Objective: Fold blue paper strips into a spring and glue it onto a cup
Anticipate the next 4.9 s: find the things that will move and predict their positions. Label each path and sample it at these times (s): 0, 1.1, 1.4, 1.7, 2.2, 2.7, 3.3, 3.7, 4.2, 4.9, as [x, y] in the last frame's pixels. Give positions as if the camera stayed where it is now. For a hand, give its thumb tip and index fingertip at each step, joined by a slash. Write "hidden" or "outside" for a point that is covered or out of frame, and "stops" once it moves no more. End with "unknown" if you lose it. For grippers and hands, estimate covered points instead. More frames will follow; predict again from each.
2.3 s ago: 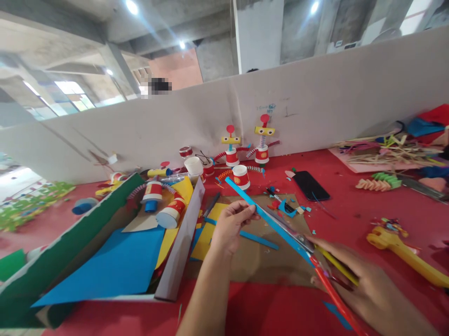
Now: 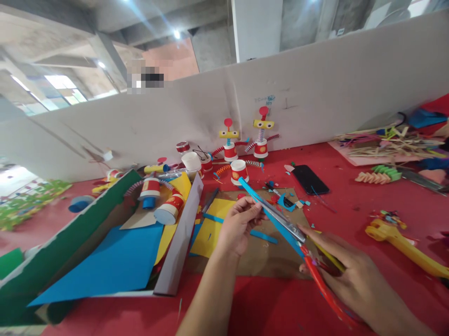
red and yellow scissors: [307, 245] [307, 245] [308, 244] [303, 237] [302, 238] [304, 240] [302, 239] [312, 235] [328, 248] [331, 241]
blue paper strip: [277, 225] [277, 224] [279, 226] [280, 226] [281, 227] [283, 229] [285, 229] [290, 240] [255, 226] [265, 236]
left hand: [264, 205]/[257, 205] [265, 205]/[259, 206] [267, 206]/[262, 207] [270, 208]/[265, 209] [269, 208]/[264, 209] [273, 211]/[267, 212] [276, 213]/[271, 212] [273, 211]/[266, 211] [252, 200]/[245, 195] [245, 202]/[234, 196]
right hand: [309, 259]/[297, 228] [309, 264]/[300, 231] [307, 262]/[299, 231] [302, 252]/[293, 220] [301, 253]/[292, 224] [303, 255]/[294, 225] [299, 252]/[291, 224] [309, 243]/[302, 220] [344, 257]/[325, 236] [273, 241]/[273, 250]

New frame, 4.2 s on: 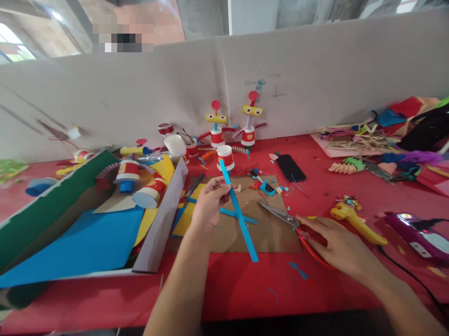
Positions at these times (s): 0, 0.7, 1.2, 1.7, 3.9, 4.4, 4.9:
blue paper strip: [237, 209] [245, 218] [232, 236] [227, 224] stops
blue paper strip: [229, 213] [229, 213] [228, 203] [244, 216] [248, 235] stops
yellow hot glue gun: [352, 218] [352, 218] [352, 218] [352, 218] [352, 218] [351, 214] [381, 215]
left hand: [235, 184]/[228, 180] [227, 186]/[218, 180] [195, 220]/[183, 212] [217, 235]/[192, 215] unknown
right hand: [311, 234]/[298, 217] [252, 221]/[251, 230] [264, 215]/[264, 218] [292, 234]/[292, 235] [358, 234]/[355, 215] [346, 220]/[352, 212] [368, 225]/[385, 232]

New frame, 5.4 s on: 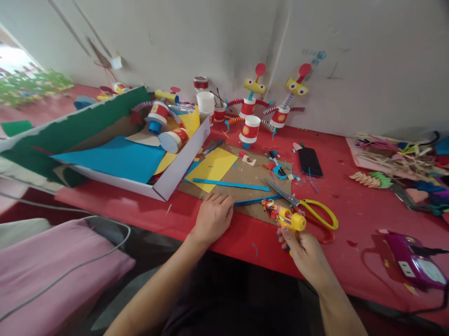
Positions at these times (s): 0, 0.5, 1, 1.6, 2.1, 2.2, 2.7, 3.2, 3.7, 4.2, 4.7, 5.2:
yellow hot glue gun: [288, 218] [297, 212] [297, 212] [263, 214] [241, 215] [239, 214] [237, 213] [279, 210] [306, 210] [282, 211] [282, 216] [276, 213]
left hand: [231, 204]/[236, 204] [232, 203]/[236, 203] [211, 205]/[215, 202] [207, 206]/[214, 203] [200, 211]/[212, 204] [199, 213]/[211, 205] [196, 213]/[211, 205] [196, 211]/[211, 204] [198, 209]/[210, 202] [198, 208]/[210, 202] [206, 206]/[211, 201] [205, 206]/[211, 201]
right hand: [284, 226]/[279, 234] [290, 217]/[284, 225] [289, 217]/[285, 225] [256, 222]/[256, 233] [234, 223]/[238, 238] [231, 223]/[236, 238] [230, 221]/[235, 235] [270, 216]/[271, 230] [295, 214]/[295, 227] [272, 216]/[277, 235] [273, 222]/[277, 243] [267, 220]/[272, 239]

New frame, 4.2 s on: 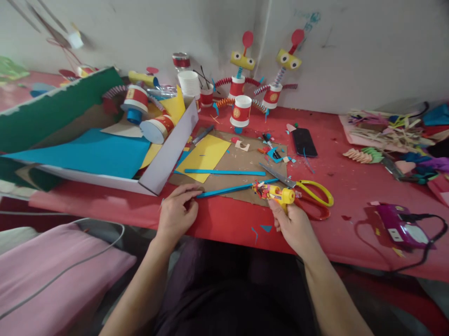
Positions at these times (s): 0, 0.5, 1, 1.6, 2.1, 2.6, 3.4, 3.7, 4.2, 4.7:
blue paper strip: [237, 189] [239, 188] [239, 188] [241, 189] [239, 189] [240, 187] [241, 187] [240, 181] [279, 157] [318, 139]
yellow hot glue gun: [279, 194] [279, 199] [273, 196] [240, 197] [266, 194] [268, 195] [326, 189] [341, 190] stops
left hand: [192, 200]/[204, 192] [200, 197]/[204, 191] [198, 197]/[205, 192] [197, 198]/[205, 192] [197, 198]/[205, 193] [197, 196]/[204, 192] [198, 198]/[204, 191] [199, 196]/[205, 190] [227, 177]/[228, 179] [264, 156]/[263, 159]
right hand: [269, 201]/[275, 218] [270, 206]/[275, 226] [264, 204]/[270, 222] [233, 204]/[237, 217] [258, 200]/[263, 216] [261, 200]/[265, 217] [316, 194]/[317, 211] [336, 191]/[346, 190] [243, 178]/[239, 173] [267, 153]/[264, 153]

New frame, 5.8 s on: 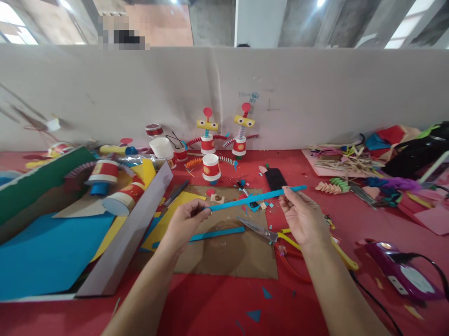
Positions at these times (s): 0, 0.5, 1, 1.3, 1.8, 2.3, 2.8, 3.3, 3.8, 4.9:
red and yellow scissors: [278, 238] [278, 238] [278, 238] [278, 238] [278, 238] [278, 238] [273, 233] [282, 221] [288, 228] [288, 228]
blue paper strip: [201, 236] [201, 236] [201, 236] [201, 236] [201, 236] [201, 236] [201, 236] [201, 236] [201, 236] [242, 173]
blue paper strip: [258, 198] [231, 190] [211, 213] [205, 212] [206, 208] [196, 206] [199, 211] [209, 222] [208, 221] [200, 208]
left hand: [214, 210]/[212, 211] [221, 213]/[218, 198] [222, 215]/[218, 203] [218, 209]/[216, 207] [177, 191]/[174, 185] [194, 198]/[190, 202] [178, 193]/[175, 195] [193, 197]/[192, 196] [195, 197]/[192, 202] [183, 193]/[182, 196]
right hand: [285, 190]/[288, 190] [269, 204]/[274, 199] [242, 235]/[233, 223] [236, 229]/[239, 235] [239, 225]/[241, 233] [230, 234]/[231, 245] [266, 238]/[268, 229] [276, 219]/[279, 219] [240, 233]/[237, 231] [244, 220]/[247, 218]

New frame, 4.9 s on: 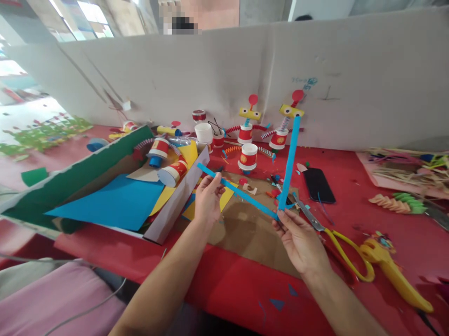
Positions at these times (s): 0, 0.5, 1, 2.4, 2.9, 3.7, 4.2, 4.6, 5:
red and yellow scissors: [325, 232] [325, 232] [325, 232] [325, 232] [325, 232] [318, 244] [312, 245] [313, 245] hidden
blue paper strip: [290, 163] [305, 169] [236, 177] [234, 180] [233, 176] [232, 173] stops
blue paper strip: [237, 191] [240, 174] [223, 170] [242, 161] [230, 155] [229, 153] [227, 153] stops
left hand: [224, 174]/[222, 177] [266, 192]/[265, 195] [267, 198]/[266, 197] [276, 206]/[266, 212] [270, 202]/[261, 193] [269, 200]/[262, 192] [270, 203]/[263, 192] [270, 204]/[263, 193] [268, 201]/[261, 192]
right hand: [280, 211]/[282, 211] [290, 204]/[291, 204] [286, 205]/[276, 206] [280, 207]/[275, 210] [334, 257]/[325, 240] [313, 269]/[315, 235] [311, 263]/[305, 235] [312, 261]/[308, 238] unknown

